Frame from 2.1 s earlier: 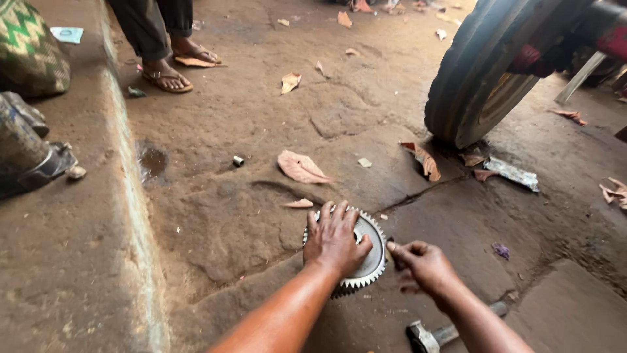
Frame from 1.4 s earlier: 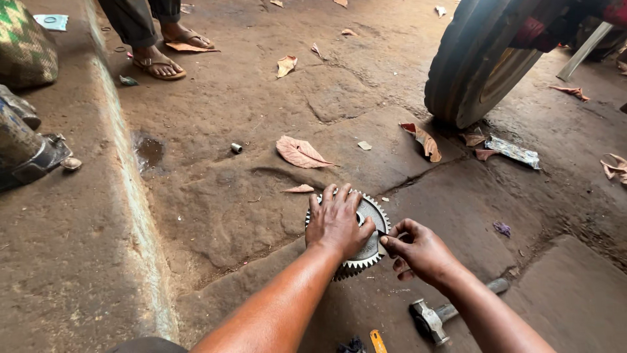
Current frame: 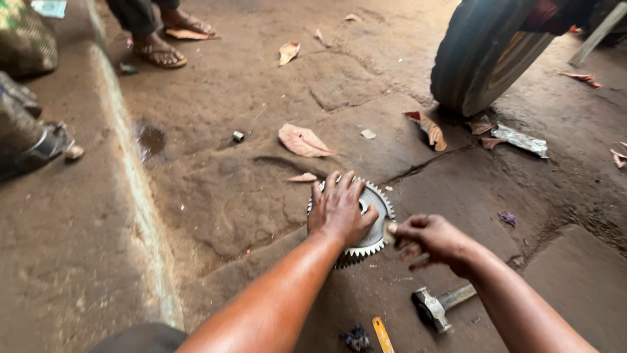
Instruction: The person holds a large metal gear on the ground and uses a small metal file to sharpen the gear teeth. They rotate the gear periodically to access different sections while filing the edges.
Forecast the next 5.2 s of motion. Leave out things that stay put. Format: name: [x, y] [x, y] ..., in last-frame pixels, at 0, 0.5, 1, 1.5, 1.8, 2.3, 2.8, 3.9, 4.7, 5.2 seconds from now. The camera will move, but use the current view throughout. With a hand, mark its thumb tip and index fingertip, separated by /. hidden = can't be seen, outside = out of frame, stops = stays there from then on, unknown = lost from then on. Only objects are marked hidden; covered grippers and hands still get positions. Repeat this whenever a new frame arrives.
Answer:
right hand: [390, 226]/[396, 238] [392, 218]/[395, 229] [388, 221]/[386, 232] [384, 229]/[387, 230] [386, 218]/[383, 231] [385, 222]/[397, 234] [390, 221]/[396, 230] [390, 222]/[389, 224] [390, 220]/[391, 224] [387, 223]/[400, 210]

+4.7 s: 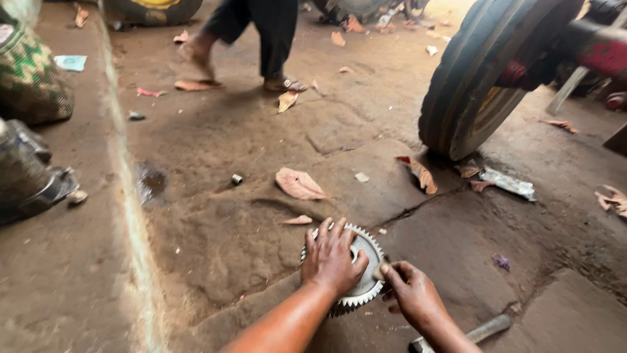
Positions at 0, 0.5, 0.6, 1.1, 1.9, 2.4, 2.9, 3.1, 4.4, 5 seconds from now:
small flat abrasive file piece: [379, 271] [378, 271] [380, 270] [376, 278] [372, 280] [379, 274] [373, 273] [371, 283] [372, 271] [374, 277]
right hand: [383, 267]/[384, 270] [380, 271]/[392, 257] [382, 274]/[388, 258] [394, 291]/[376, 272] [380, 288]/[377, 275] [381, 272]/[392, 288] [377, 272]/[389, 286] [374, 277]/[387, 290] [374, 268]/[377, 279] [376, 272]/[387, 276]

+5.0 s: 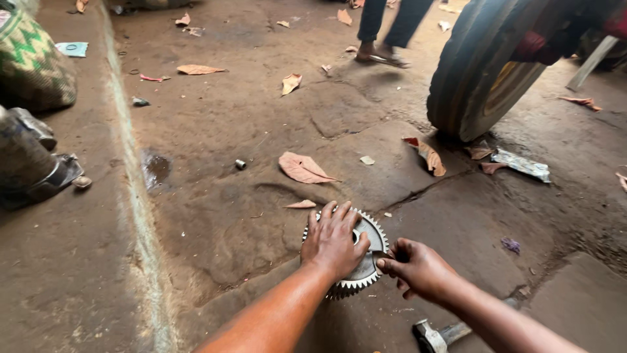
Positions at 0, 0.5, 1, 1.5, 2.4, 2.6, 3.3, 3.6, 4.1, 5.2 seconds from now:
small flat abrasive file piece: [378, 260] [382, 260] [386, 251] [383, 252] [379, 244] [379, 235] [376, 235] [382, 243] stops
right hand: [380, 254]/[392, 258] [379, 260]/[393, 265] [378, 259]/[393, 266] [383, 255]/[396, 262] [378, 245]/[379, 242] [378, 236]/[380, 240] [376, 237]/[378, 243] [381, 244]/[380, 244] [379, 243]/[381, 242] [380, 247]/[393, 257]

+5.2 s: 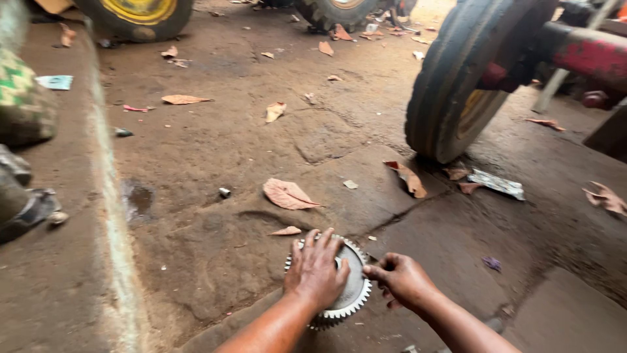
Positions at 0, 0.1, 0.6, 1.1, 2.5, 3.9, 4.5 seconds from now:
small flat abrasive file piece: [367, 268] [365, 279] [367, 280] [370, 260] [363, 271] [371, 275] [372, 283]
left hand: [346, 264]/[336, 239] [347, 264]/[337, 238] [348, 265]/[344, 238] [351, 263]/[347, 239] [352, 272]/[346, 237] [354, 270]/[353, 242] [355, 272]/[353, 243]
right hand: [363, 273]/[377, 283] [363, 280]/[377, 291] [365, 270]/[365, 277] [369, 261]/[367, 273] [367, 268]/[370, 272] [372, 274]/[381, 285] [371, 278]/[380, 290]

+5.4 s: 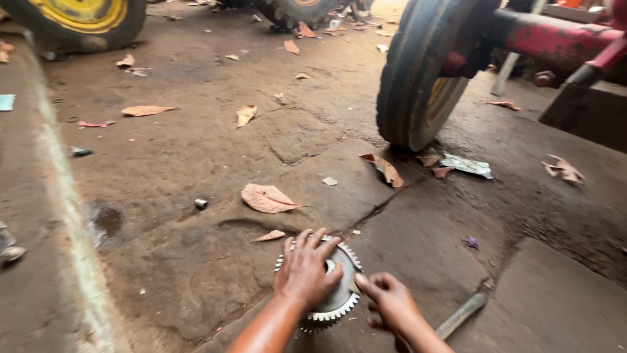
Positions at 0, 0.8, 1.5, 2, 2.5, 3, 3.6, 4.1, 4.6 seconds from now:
small flat abrasive file piece: [356, 283] [356, 282] [360, 258] hidden hidden hidden hidden hidden hidden
left hand: [341, 267]/[337, 238] [342, 269]/[338, 239] [342, 270]/[337, 238] [339, 270]/[339, 239] [349, 272]/[348, 241] [340, 268]/[336, 238] [354, 270]/[350, 238] [344, 270]/[340, 238] [347, 271]/[342, 239]
right hand: [358, 276]/[366, 286] [357, 275]/[371, 267] [361, 264]/[370, 242] [325, 313]/[359, 264] [359, 330]/[362, 263] [355, 334]/[357, 262] [362, 324]/[367, 256] [357, 336]/[363, 266] [362, 328]/[363, 261]

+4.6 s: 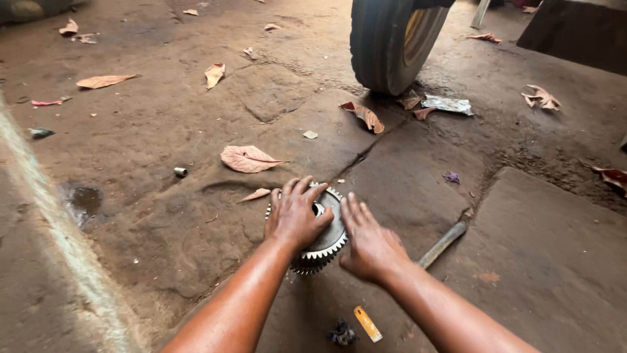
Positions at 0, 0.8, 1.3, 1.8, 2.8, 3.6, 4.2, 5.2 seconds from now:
left hand: [330, 214]/[323, 185] [334, 212]/[326, 185] [333, 212]/[326, 185] [334, 212]/[327, 185] [332, 209]/[317, 182] [319, 215]/[310, 193] [316, 212]/[306, 195] [336, 219]/[327, 193]
right hand: [349, 263]/[345, 202] [352, 263]/[351, 205] [351, 266]/[352, 212] [348, 276]/[344, 219] [353, 283]/[336, 229] [351, 278]/[345, 220] [339, 268]/[337, 209] [347, 292]/[346, 226]

